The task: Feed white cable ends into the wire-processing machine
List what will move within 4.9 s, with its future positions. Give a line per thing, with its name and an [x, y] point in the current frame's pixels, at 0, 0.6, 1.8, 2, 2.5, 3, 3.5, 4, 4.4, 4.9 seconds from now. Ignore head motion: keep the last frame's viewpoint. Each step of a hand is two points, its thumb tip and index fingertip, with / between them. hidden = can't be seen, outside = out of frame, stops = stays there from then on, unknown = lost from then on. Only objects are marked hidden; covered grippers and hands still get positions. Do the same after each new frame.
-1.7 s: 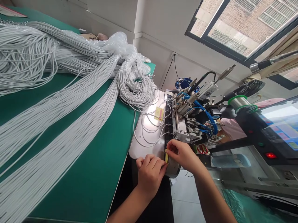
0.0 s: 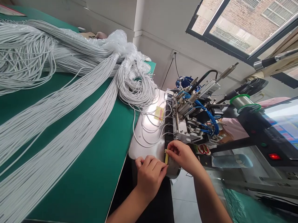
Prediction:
left hand: [165, 163]/[163, 167] [163, 162]/[164, 168] [163, 164]/[162, 170] [162, 164]/[163, 170] [163, 164]/[162, 170] [163, 164]/[162, 171] [163, 165]/[162, 171] [164, 166]/[163, 171] [164, 176]/[165, 179] [162, 178]/[166, 163]
right hand: [168, 150]/[169, 151] [171, 145]/[169, 140] [169, 149]/[169, 152] [169, 148]/[169, 152] [173, 146]/[171, 145] [174, 159]/[168, 151] [173, 163]/[168, 156] [171, 167]/[166, 162] [170, 170]/[164, 167] [179, 167]/[171, 159]

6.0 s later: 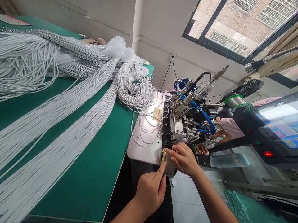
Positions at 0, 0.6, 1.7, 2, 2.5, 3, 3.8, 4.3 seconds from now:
left hand: [164, 179]/[167, 163] [165, 186]/[172, 174] [163, 188]/[170, 178] [160, 184]/[163, 168] [160, 183]/[162, 166] [164, 180]/[161, 159] [161, 181]/[159, 160] [163, 183]/[162, 162]
right hand: [172, 157]/[164, 149] [169, 160]/[163, 154] [165, 164]/[161, 160] [170, 163]/[163, 156] [166, 161]/[163, 157] [170, 158]/[164, 154] [170, 163]/[164, 156] [170, 165]/[164, 158]

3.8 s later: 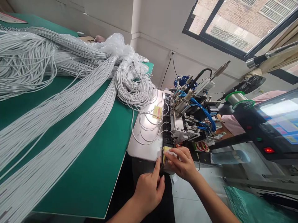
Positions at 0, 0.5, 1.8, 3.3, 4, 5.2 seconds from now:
left hand: [161, 177]/[160, 157] [164, 179]/[162, 159] [164, 174]/[161, 155] [167, 148]/[162, 155] [166, 152]/[161, 158] [165, 185]/[159, 196]
right hand: [171, 160]/[165, 153] [171, 162]/[165, 155] [176, 165]/[171, 156] [191, 192]/[183, 186] [187, 186]/[180, 181] [189, 191]/[182, 186]

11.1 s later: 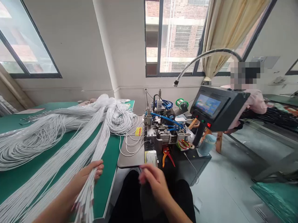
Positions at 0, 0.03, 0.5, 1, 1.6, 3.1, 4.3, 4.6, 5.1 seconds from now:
bundle of white cables: [97, 158] [98, 158] [112, 146] [127, 139] [132, 133] [121, 144] stops
left hand: [103, 162]/[100, 168] [105, 162]/[104, 168] [106, 178]/[113, 176] unknown
right hand: [145, 169]/[142, 170] [136, 165]/[133, 167] [120, 155]/[119, 158] [140, 145]/[138, 143] [146, 144]/[141, 141] [153, 144]/[155, 148] [151, 142]/[152, 143] [153, 145]/[153, 147] [152, 144]/[155, 149]

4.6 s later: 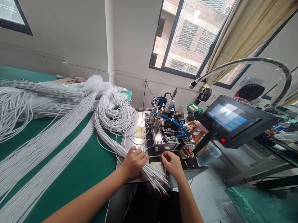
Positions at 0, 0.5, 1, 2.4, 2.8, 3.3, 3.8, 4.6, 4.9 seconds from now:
single white cable: [155, 156] [153, 156] [153, 157] [149, 146] stops
left hand: [142, 160]/[149, 158] [141, 161]/[147, 158] [143, 162]/[145, 159] [144, 158]/[150, 156] [145, 157]/[151, 152] [144, 158]/[152, 152] [145, 157]/[153, 154] [144, 158]/[150, 155] [144, 157]/[150, 155]
right hand: [162, 156]/[161, 157] [160, 153]/[162, 159] [160, 154]/[163, 159] [162, 155]/[161, 156] [156, 173]/[162, 159] [168, 167]/[166, 162] [164, 152]/[162, 152] [161, 154]/[161, 158] [160, 153]/[163, 158]

